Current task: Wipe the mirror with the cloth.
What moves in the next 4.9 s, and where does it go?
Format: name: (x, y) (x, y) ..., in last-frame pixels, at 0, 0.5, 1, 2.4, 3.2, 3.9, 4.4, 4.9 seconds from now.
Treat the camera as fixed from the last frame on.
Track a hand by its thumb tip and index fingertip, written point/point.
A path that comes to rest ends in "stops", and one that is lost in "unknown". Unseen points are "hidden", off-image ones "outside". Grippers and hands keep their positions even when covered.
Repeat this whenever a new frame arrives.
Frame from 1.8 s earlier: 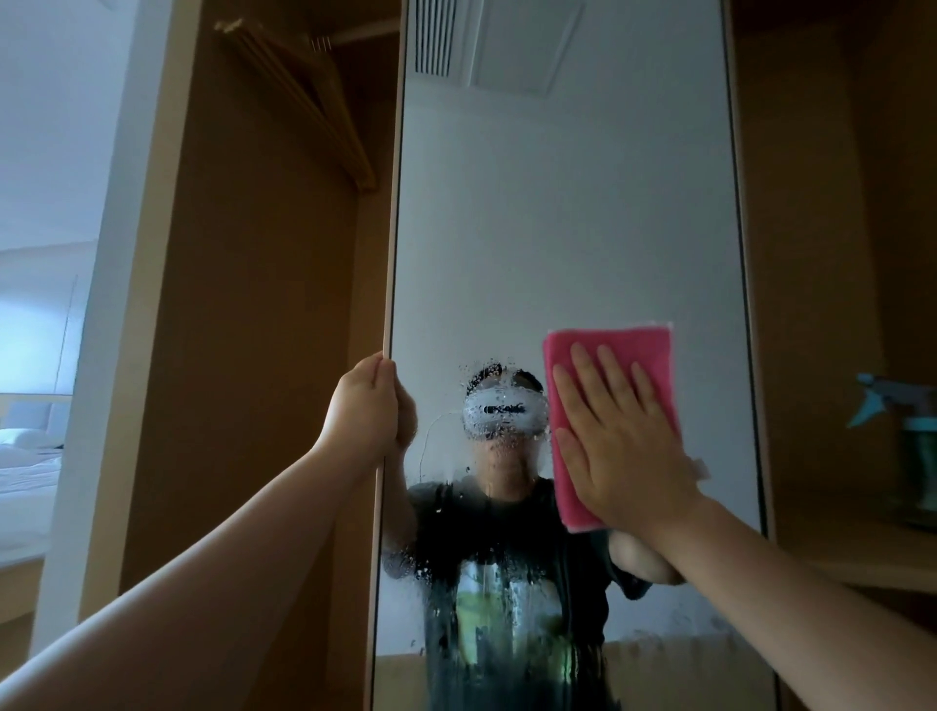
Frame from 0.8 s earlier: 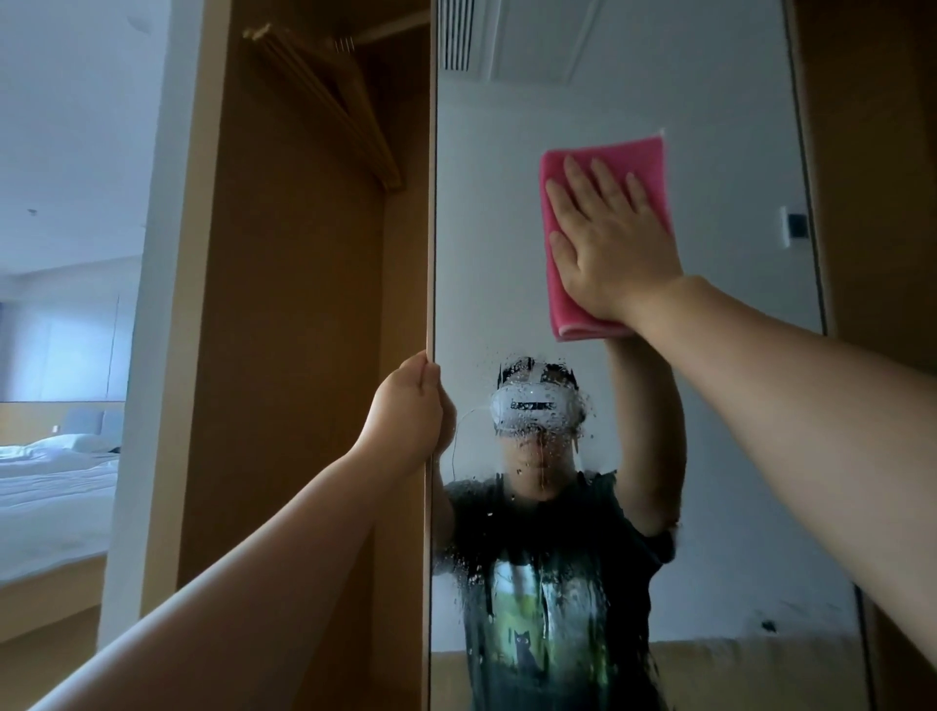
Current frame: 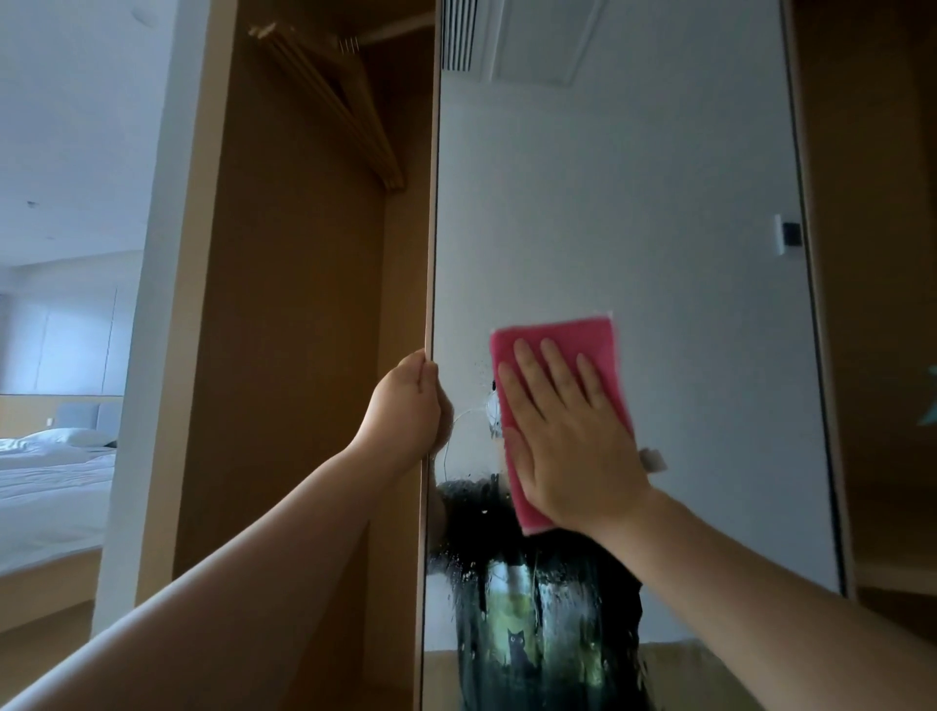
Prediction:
pink cleaning cloth: (564, 418) (547, 402) (508, 231) (490, 369) (488, 412) (483, 588) (511, 541) (536, 559)
left hand: (423, 356)/(432, 387) (424, 360)/(434, 389) (424, 383)/(440, 410) (412, 525)/(432, 545) (412, 559)/(440, 571) (409, 565)/(441, 573) (418, 553)/(435, 586) (413, 543)/(419, 581)
right hand: (508, 422)/(509, 362) (497, 405)/(492, 348) (457, 223)/(458, 170) (438, 384)/(444, 326) (427, 409)/(441, 349) (416, 589)/(434, 508) (457, 538)/(459, 470) (487, 557)/(486, 486)

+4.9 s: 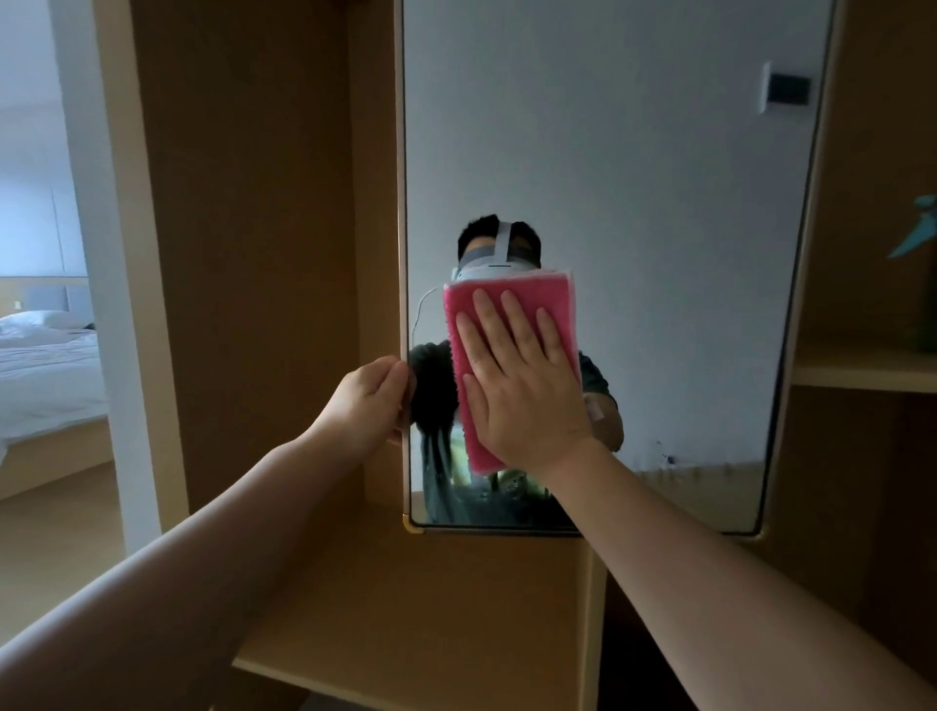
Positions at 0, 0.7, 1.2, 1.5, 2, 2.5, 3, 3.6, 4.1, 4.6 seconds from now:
pink cleaning cloth: (512, 369) (619, 383) (711, 381) (734, 383) (733, 447) (691, 462) (612, 468) (502, 480) (463, 477) (461, 519)
right hand: (467, 368)/(467, 306) (569, 380)/(571, 317) (654, 374)/(664, 311) (679, 374)/(694, 313) (681, 440)/(707, 384) (635, 456)/(664, 399) (552, 468)/(576, 408) (453, 495)/(457, 435) (423, 496)/(417, 436) (433, 557)/(412, 508)

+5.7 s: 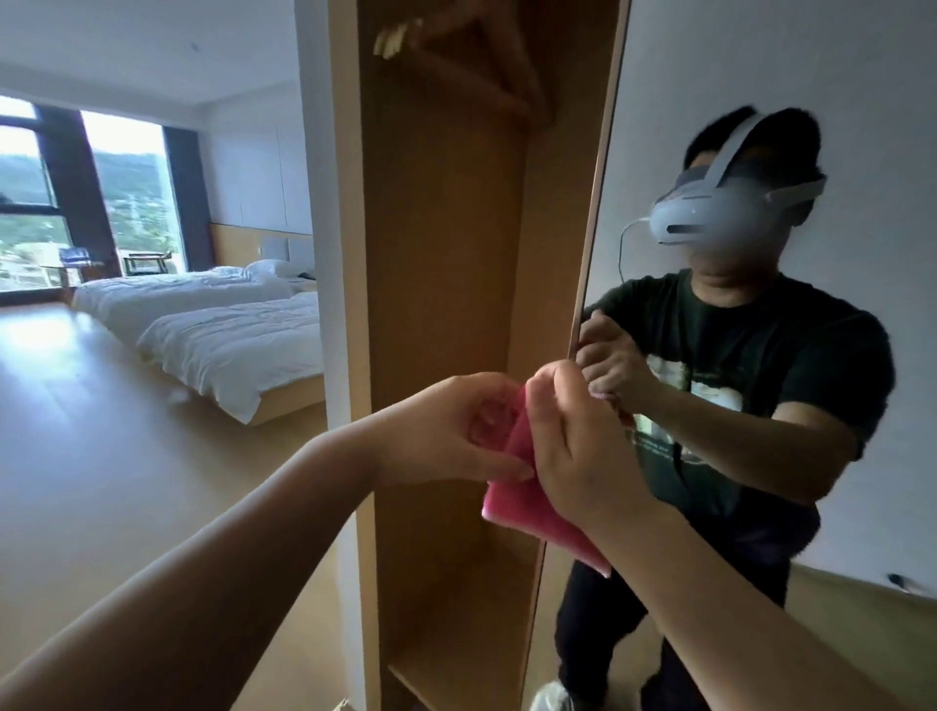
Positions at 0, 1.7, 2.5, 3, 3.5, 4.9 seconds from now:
pink cleaning cloth: (536, 481) outside outside outside outside outside
left hand: (533, 461)/(542, 426) outside outside unknown
right hand: (535, 380)/(524, 391) outside outside outside outside outside

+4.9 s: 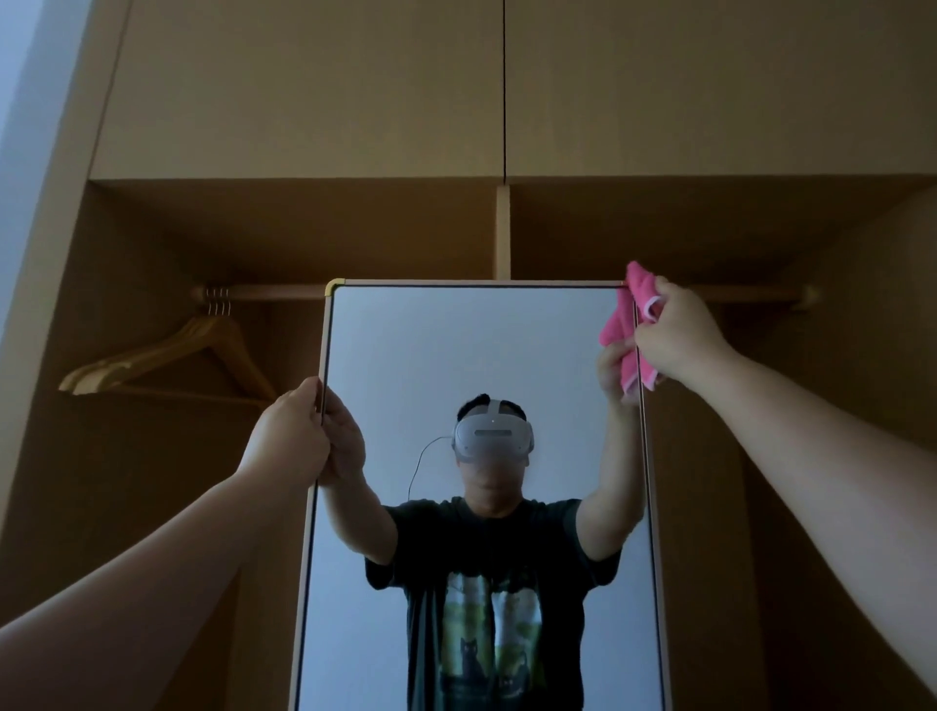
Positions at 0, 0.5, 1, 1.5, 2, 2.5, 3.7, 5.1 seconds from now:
pink cleaning cloth: (643, 315) (643, 350) (644, 384) (643, 431) (645, 461) (649, 499) (658, 598) outside
right hand: (637, 326)/(629, 285) (641, 363)/(637, 307) (637, 397)/(632, 360) (632, 449)/(636, 407) (631, 478)/(640, 425) (638, 517)/(643, 463) (645, 632)/(645, 568) outside/(677, 668)

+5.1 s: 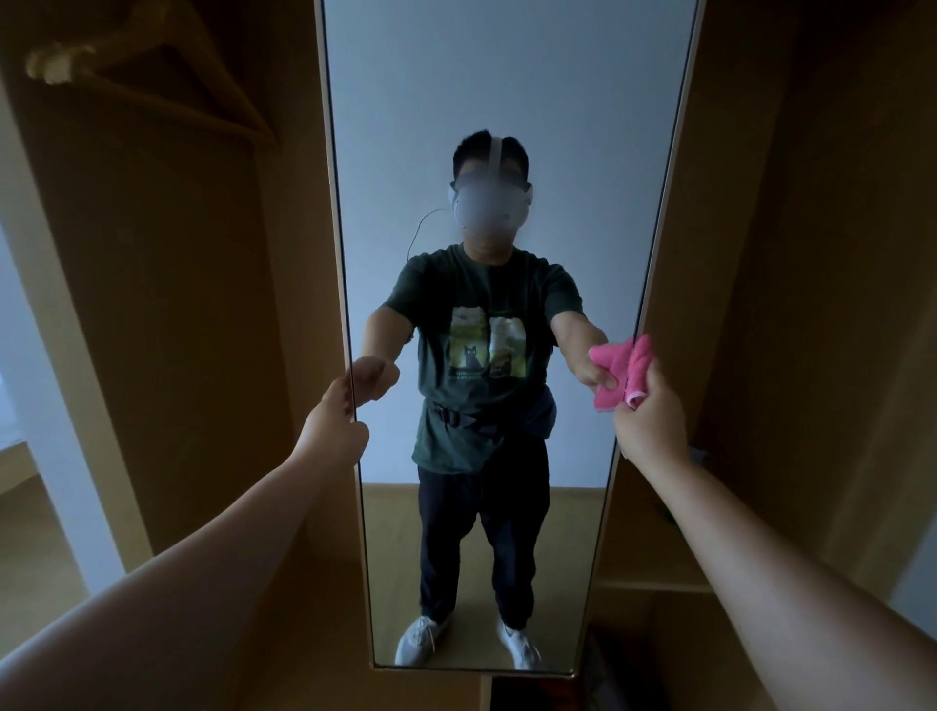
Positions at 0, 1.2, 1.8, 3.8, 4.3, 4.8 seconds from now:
pink cleaning cloth: (634, 374) (621, 456) (616, 490) (602, 592) (600, 617) (595, 640)
left hand: (352, 431)/(358, 380) (356, 499)/(359, 459) (363, 528)/(361, 487) unknown
right hand: (620, 396)/(647, 340) (611, 475)/(617, 425) (611, 519)/(611, 467) (598, 617)/(599, 573) (595, 643)/(595, 594) (592, 667)/(594, 610)

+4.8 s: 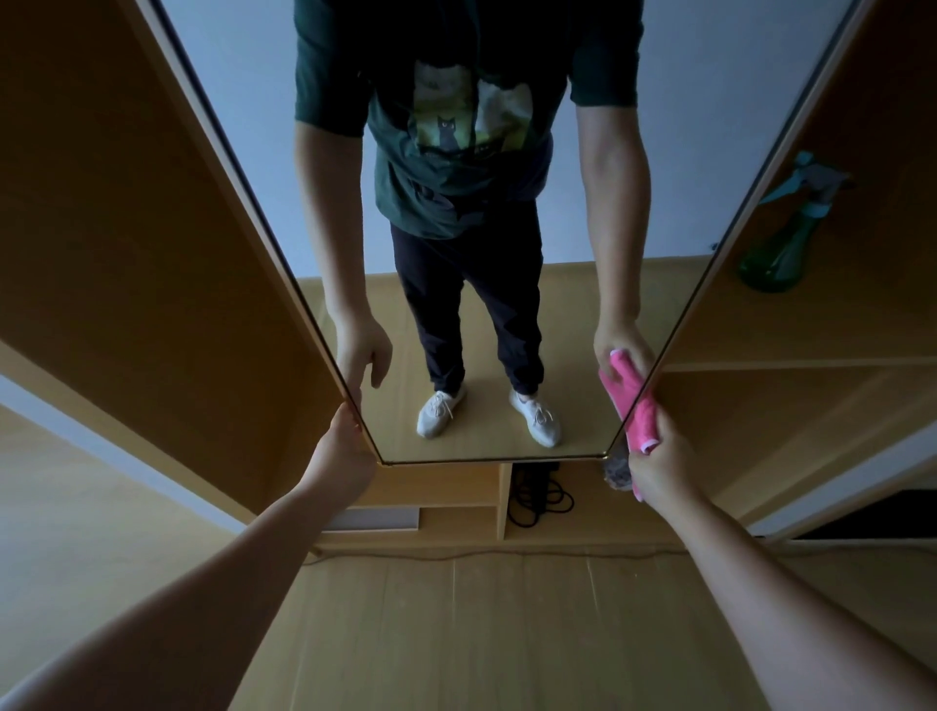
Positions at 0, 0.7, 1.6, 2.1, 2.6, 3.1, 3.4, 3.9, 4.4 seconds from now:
pink cleaning cloth: (643, 428) (632, 448) (419, 358) outside hidden hidden hidden hidden hidden
left hand: (365, 451)/(360, 402) (365, 471)/(357, 411) (398, 360)/(396, 320) unknown
right hand: (637, 455)/(643, 397) (629, 476)/(630, 420) (405, 360)/(377, 314) unknown

